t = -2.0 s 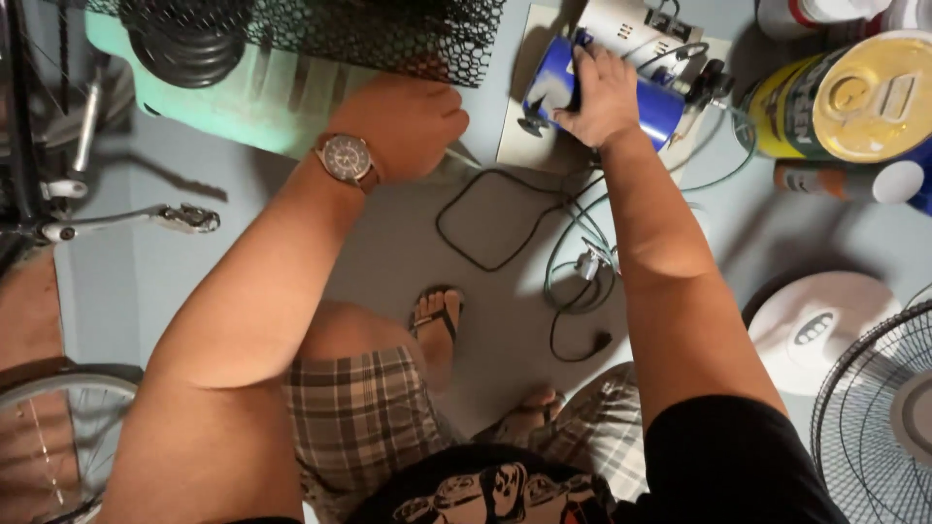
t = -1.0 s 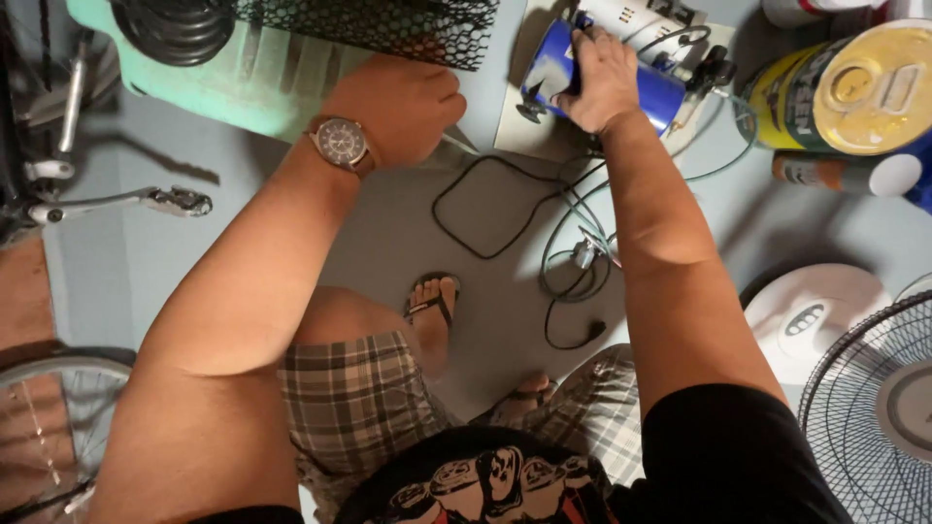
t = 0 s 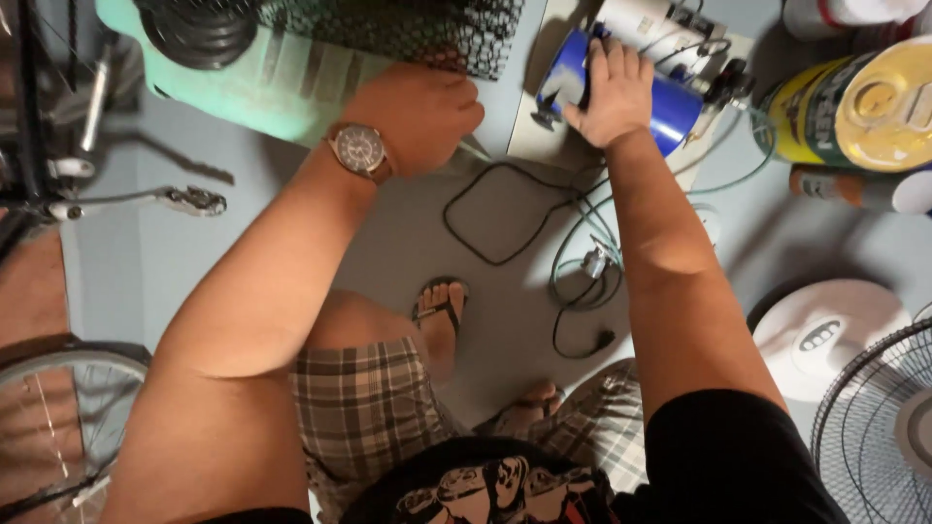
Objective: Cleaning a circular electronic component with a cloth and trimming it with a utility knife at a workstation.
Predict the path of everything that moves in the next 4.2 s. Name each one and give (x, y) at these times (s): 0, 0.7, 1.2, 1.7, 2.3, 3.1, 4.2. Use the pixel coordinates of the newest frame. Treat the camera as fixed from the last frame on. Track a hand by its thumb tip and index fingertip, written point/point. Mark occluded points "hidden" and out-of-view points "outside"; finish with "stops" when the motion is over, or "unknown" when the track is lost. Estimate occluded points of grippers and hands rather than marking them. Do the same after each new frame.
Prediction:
left hand: (446, 118)/(447, 129) (450, 123)/(451, 130) (453, 122)/(452, 129) (451, 127)/(446, 124) (453, 127)/(444, 124) outside outside
right hand: (565, 106)/(597, 41) (571, 107)/(599, 43) (565, 107)/(598, 39) (577, 110)/(591, 69) (622, 210)/(624, 216) outside outside

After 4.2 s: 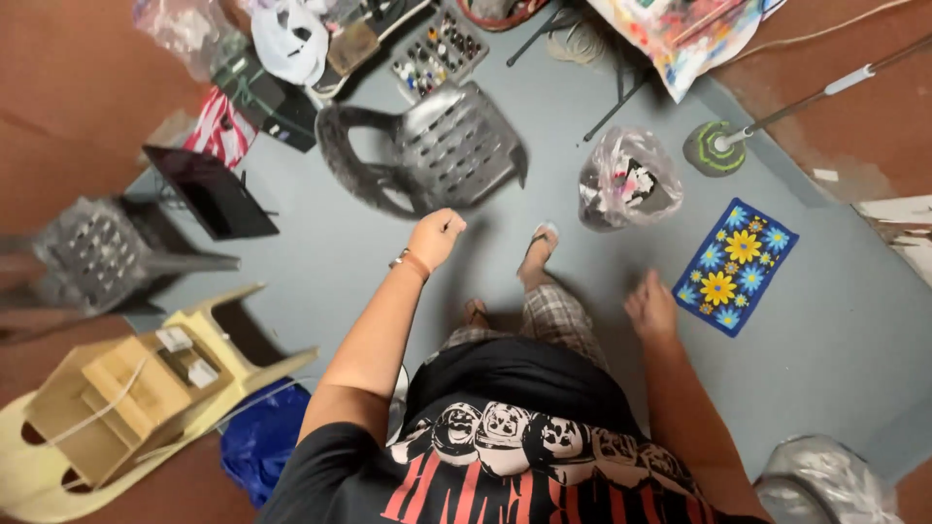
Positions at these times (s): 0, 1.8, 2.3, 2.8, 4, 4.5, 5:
dark gray plastic chair: (444, 148) (444, 148) hidden hidden (465, 182) (473, 165) (507, 130)
left hand: (462, 225)/(455, 235) outside outside outside outside outside/(532, 10) outside

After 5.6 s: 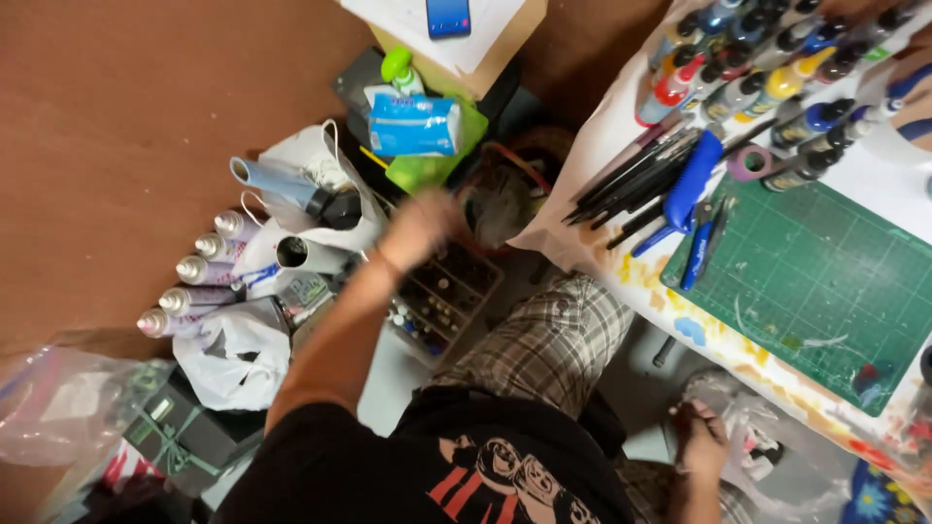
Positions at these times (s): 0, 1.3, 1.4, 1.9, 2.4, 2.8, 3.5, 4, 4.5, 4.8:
blue utility knife: (692, 180) (692, 180) (692, 180) (692, 180) (692, 180) (692, 180) (714, 159) (749, 252) (781, 430) (764, 433)
left hand: (457, 220)/(461, 216) (421, 60)/(427, 5) (428, 54)/outside (418, 52)/outside (465, 141)/(460, 148) (562, 199)/(563, 199) (708, 198)/(708, 172) (729, 282)/(747, 241) (773, 452)/(805, 434) (756, 459)/(783, 437)
right hand: (687, 405)/(694, 407) (642, 419)/(644, 410) (642, 422)/(641, 411) (641, 423)/(639, 415) (676, 407)/(672, 403) (667, 403)/(666, 398) (664, 399)/(664, 394) (655, 397)/(656, 384) (772, 457)/(793, 422) (758, 437)/(773, 424)

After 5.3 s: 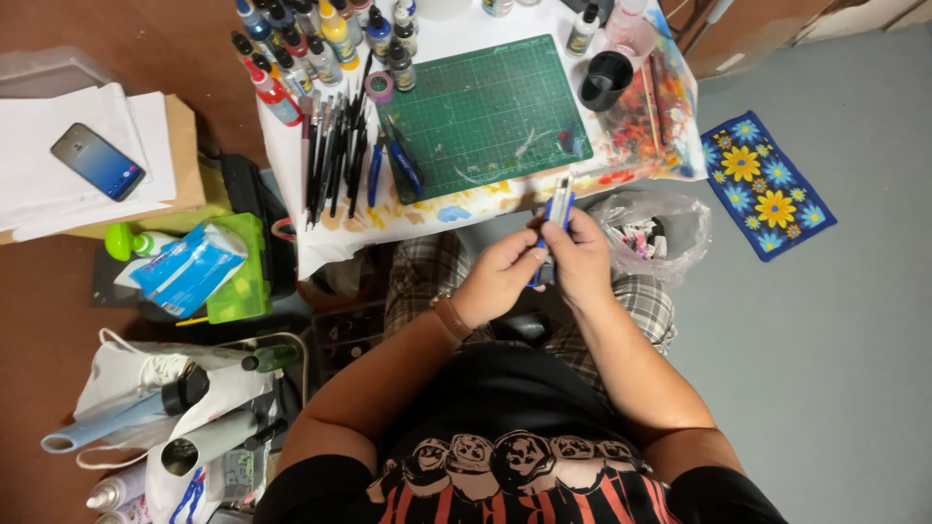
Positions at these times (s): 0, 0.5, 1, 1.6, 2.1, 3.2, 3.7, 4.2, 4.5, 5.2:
blue utility knife: (555, 226) (557, 219) (547, 231) (528, 246) (542, 253) (608, 230) (605, 213) (611, 221) (626, 251) (598, 249)
left hand: (543, 248)/(554, 235) (543, 257)/(551, 247) (536, 254)/(532, 267) (516, 248)/(539, 228) (545, 270)/(556, 258) (539, 234)/(541, 215) (556, 199)/(580, 201) (558, 202)/(580, 203) (522, 245)/(534, 237) (125, 278)/(116, 272)
right hand: (550, 223)/(549, 215) (546, 246)/(534, 219) (560, 244)/(543, 228) (548, 283)/(527, 257) (552, 268)/(542, 260) (613, 247)/(617, 219) (605, 238)/(609, 209) (610, 243)/(617, 214) (613, 263)/(626, 236) (581, 267)/(600, 236)

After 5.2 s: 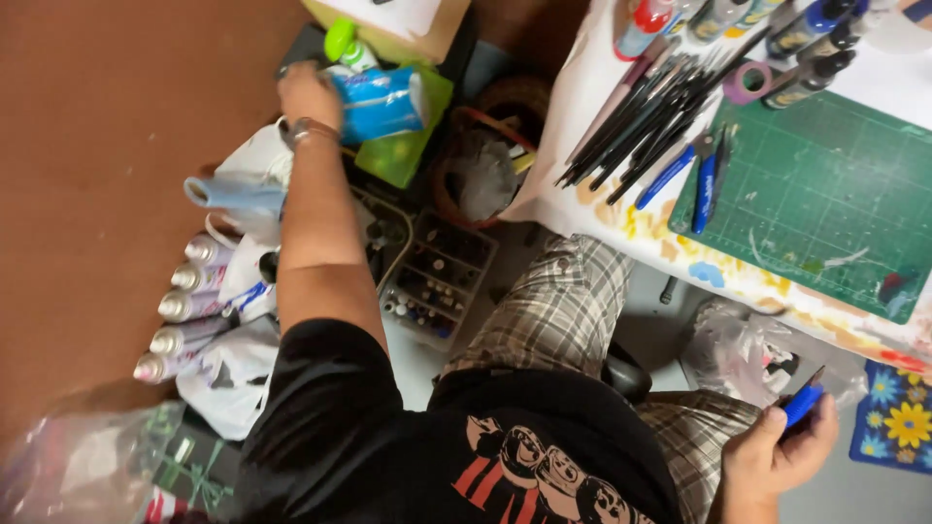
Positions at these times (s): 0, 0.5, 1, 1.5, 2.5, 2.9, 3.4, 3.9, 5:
blue utility knife: (799, 403) (808, 373) (831, 382) (824, 390) (826, 424) (822, 366) (818, 370) (834, 372) (843, 369)
blue tissue pack: (379, 103) (381, 103) (401, 125) (394, 135) stops
white tissue sheet: hidden hidden hidden (348, 110) (733, 356) (882, 288) (837, 289) (851, 264) (817, 226)
left hand: (321, 77)/(316, 65) (330, 92)/(326, 90) (377, 130)/(373, 127) (315, 101)/(320, 99) (699, 294)/(707, 299) (890, 258)/(881, 262) (799, 283)/(804, 285) (824, 267)/(814, 272) (775, 236)/(773, 239)
right hand: (779, 414)/(828, 403) (791, 399)/(834, 385) (809, 405)/(845, 390) (833, 405)/(810, 384) (814, 425)/(820, 394) (816, 349)/(821, 318) (816, 346)/(822, 320) (831, 349)/(830, 322) (836, 368)/(841, 337)

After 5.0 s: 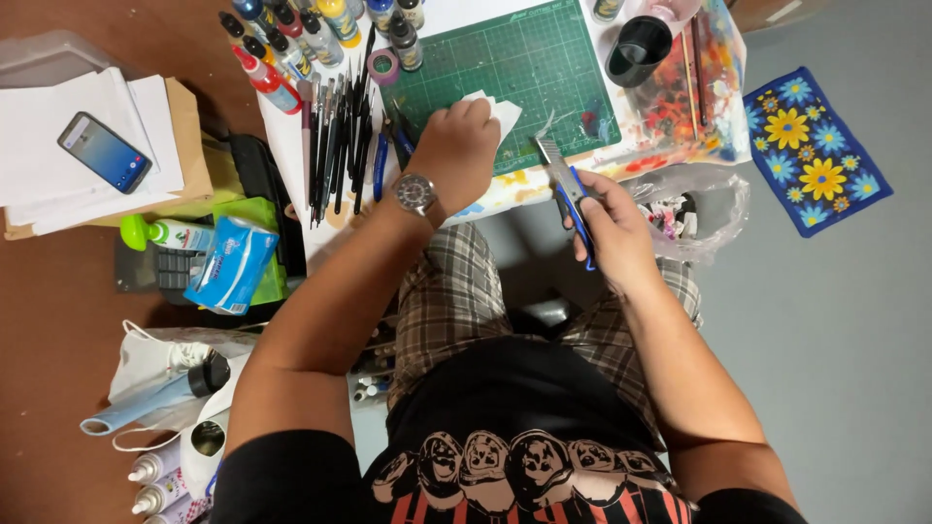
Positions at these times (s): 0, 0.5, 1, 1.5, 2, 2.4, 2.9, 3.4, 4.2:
blue utility knife: (568, 201) (598, 208) (574, 111) (523, 90) (540, 106) stops
white tissue sheet: (495, 115) (495, 118) (484, 108) (444, 86) (446, 104) (446, 104) (446, 104) (446, 104) (452, 91)
clear plastic bottle: hidden hidden outside outside outside outside (556, 144) (521, 287) (590, 178)
dark bottle cap: hidden hidden hidden outside outside outside (622, 98) (570, 252) (627, 135)
left hand: (483, 141)/(484, 144) (475, 145)/(481, 148) (480, 128)/(483, 132) (465, 120)/(462, 103) (467, 170)/(454, 133) (479, 178)/(472, 144) (548, 170)/(531, 103) (510, 301)/(543, 290) (475, 129)/(478, 96)
right hand: (589, 200)/(580, 175) (618, 216)/(613, 185) (579, 147)/(601, 114) (551, 68)/(565, 36) outside outside (605, 129)/(611, 73) (624, 222)/(624, 186) (557, 203)/(579, 156)

